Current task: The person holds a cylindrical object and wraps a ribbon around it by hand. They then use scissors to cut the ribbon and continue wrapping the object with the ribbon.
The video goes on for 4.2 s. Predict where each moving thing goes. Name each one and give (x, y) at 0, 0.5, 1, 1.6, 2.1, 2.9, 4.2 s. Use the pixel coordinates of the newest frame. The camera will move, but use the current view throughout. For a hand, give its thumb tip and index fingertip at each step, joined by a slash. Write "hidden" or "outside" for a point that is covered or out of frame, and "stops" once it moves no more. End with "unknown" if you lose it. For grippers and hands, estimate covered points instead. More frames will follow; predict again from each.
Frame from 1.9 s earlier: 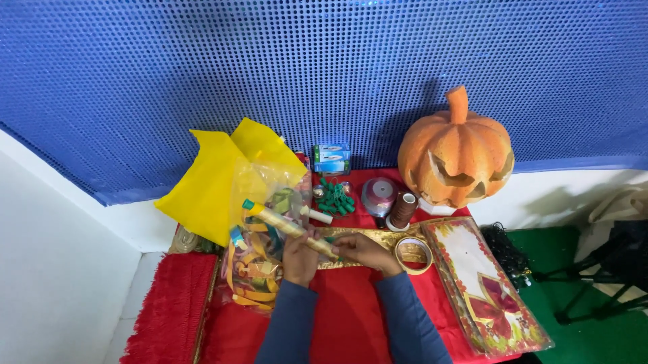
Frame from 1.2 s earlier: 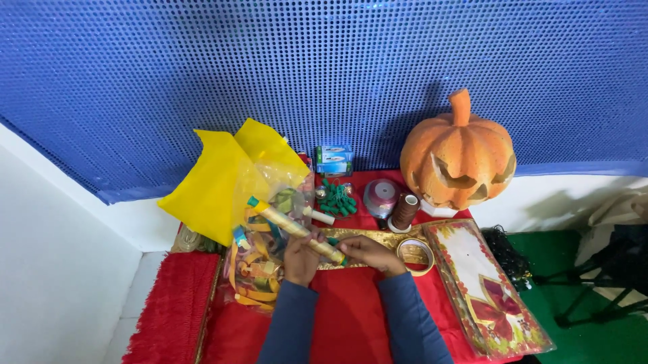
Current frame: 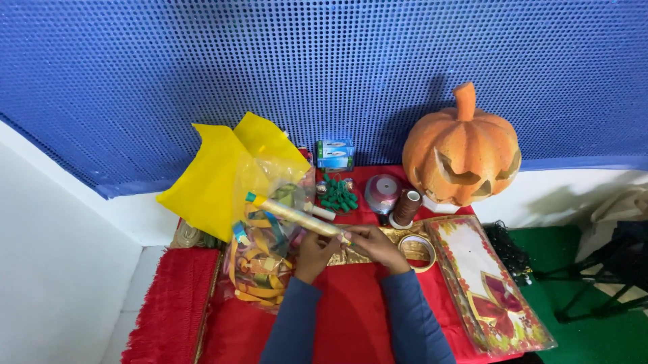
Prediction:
right hand: (343, 231)/(337, 228) (343, 236)/(342, 230) (340, 235)/(340, 231) (341, 234)/(341, 233) (344, 235)/(344, 234) (345, 233)/(346, 233) (350, 222)/(349, 217)

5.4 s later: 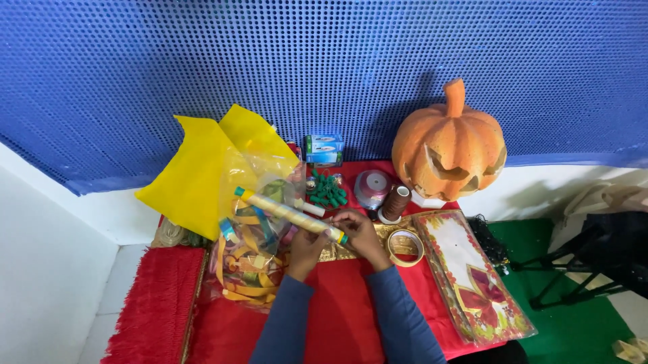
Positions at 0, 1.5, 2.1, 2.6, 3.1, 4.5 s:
long gold thread spool with green and yellow ends: (291, 215) (295, 215) (298, 215) (297, 215) (290, 214) (247, 217)
left hand: (329, 233)/(325, 224) (333, 233)/(328, 224) (336, 238)/(333, 225) (335, 237)/(333, 223) (327, 233)/(326, 222) (283, 226)/(281, 221)
right hand: (332, 224)/(333, 220) (336, 219)/(338, 214) (335, 218)/(336, 214) (336, 219)/(336, 209) (352, 206)/(349, 208) (331, 217)/(331, 226)

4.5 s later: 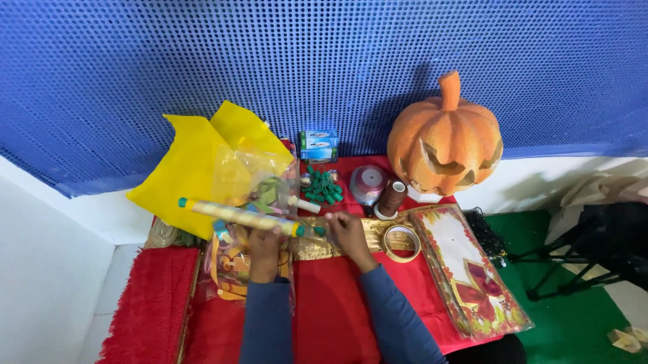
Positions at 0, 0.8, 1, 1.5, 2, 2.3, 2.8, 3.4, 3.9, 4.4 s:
long gold thread spool with green and yellow ends: (241, 216) (236, 218) (236, 218) (238, 217) (274, 211) (305, 211) (317, 215) (323, 214) (336, 221) (335, 223)
black-handled scissors: hidden hidden hidden (299, 242) (362, 288) (382, 296) (386, 301) stops
left hand: (278, 225)/(275, 220) (268, 220)/(270, 218) (270, 222)/(270, 220) (274, 222)/(273, 223) (314, 230)/(312, 231) (340, 238)/(340, 232) (348, 243)/(343, 245) (350, 248)/(345, 243) (365, 258)/(354, 253) (371, 257)/(365, 256)
right hand: (326, 215)/(326, 223) (305, 261)/(295, 261) (303, 263)/(295, 261) (313, 253)/(310, 255) (390, 312)/(379, 312) (407, 319)/(399, 317) (405, 314)/(407, 307) (391, 260)/(397, 247) (384, 265)/(384, 254) (374, 259)/(375, 257)

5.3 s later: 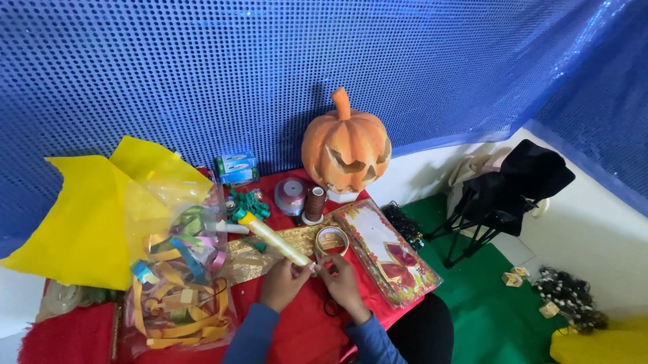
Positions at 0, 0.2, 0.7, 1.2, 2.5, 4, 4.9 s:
long gold thread spool with green and yellow ends: (276, 241) (267, 239) (253, 240) (235, 266) (259, 261) (266, 245) (267, 245)
roll of masking tape: (331, 242) (331, 242) (332, 242) (299, 276) (295, 274) (305, 275) (303, 276)
black-handled scissors: (330, 301) (330, 301) (330, 301) (330, 301) (330, 301) (330, 301) (325, 284)
left hand: (312, 267)/(301, 270) (303, 261)/(291, 268) (296, 257)/(287, 257) (286, 257)/(283, 254) (296, 254)/(291, 250) (303, 261)/(287, 269) (304, 261)/(287, 275)
right hand: (314, 264)/(318, 267) (329, 261)/(331, 251) (340, 252)/(338, 248) (315, 271)/(313, 274) (309, 267)/(308, 273) (322, 266)/(321, 269) (332, 290)/(342, 296)

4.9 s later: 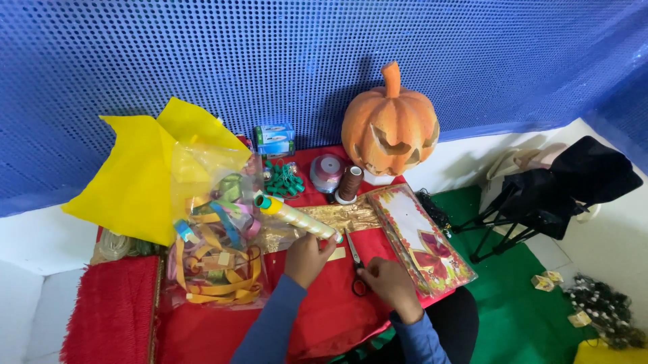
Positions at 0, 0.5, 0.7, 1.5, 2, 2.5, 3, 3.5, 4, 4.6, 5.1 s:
black-handled scissors: (357, 265) (368, 277) (370, 286) (351, 300) (373, 288) (383, 281) (370, 272) (370, 272) (387, 281) stops
right hand: (359, 271)/(369, 278) (376, 296)/(381, 286) (384, 306)/(384, 297) (367, 311)/(353, 311) (364, 302)/(351, 301) (363, 297)/(350, 299) (364, 294)/(351, 296) (367, 292)/(354, 296) stops

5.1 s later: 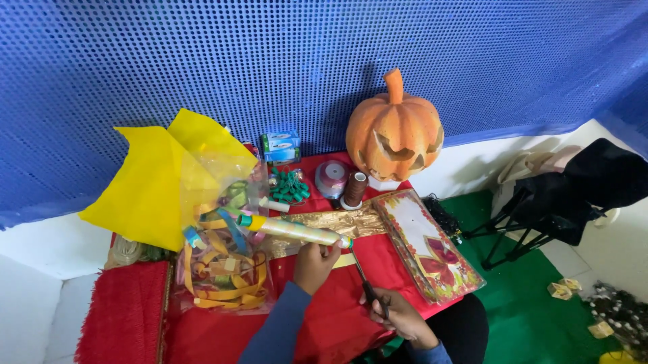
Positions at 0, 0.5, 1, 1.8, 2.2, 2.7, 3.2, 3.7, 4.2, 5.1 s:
long gold thread spool with green and yellow ends: (296, 232) (296, 231) (301, 234) (301, 232) (317, 224) (318, 226) (318, 226) (322, 227) (322, 226) (315, 228)
roll of masking tape: (343, 261) (342, 259) (346, 257) (348, 260) (345, 270) stops
black-handled scissors: (366, 285) (388, 272) (383, 280) (368, 272) (368, 272) (368, 272) (368, 272) hidden hidden hidden
small piece of masking tape: hidden (378, 251) (375, 260) (378, 256) (377, 254) (363, 241) (369, 239) (365, 253) (360, 262) (362, 255)
left hand: (340, 244)/(323, 260) (340, 244)/(324, 261) (343, 248)/(328, 258) (345, 248)/(331, 255) (345, 255)/(331, 260) (350, 260)/(338, 264) (348, 261)/(341, 258) (349, 262)/(337, 258) (351, 264)/(340, 258) (349, 258)/(336, 260)
right hand: (372, 299)/(361, 305) (400, 298)/(401, 278) (389, 272)/(393, 263) (379, 257)/(381, 258) (378, 257)/(378, 257) (352, 258)/(363, 245) (354, 258)/(369, 244) (368, 256)/(367, 252) (364, 262)/(363, 260) (369, 254)/(366, 256)

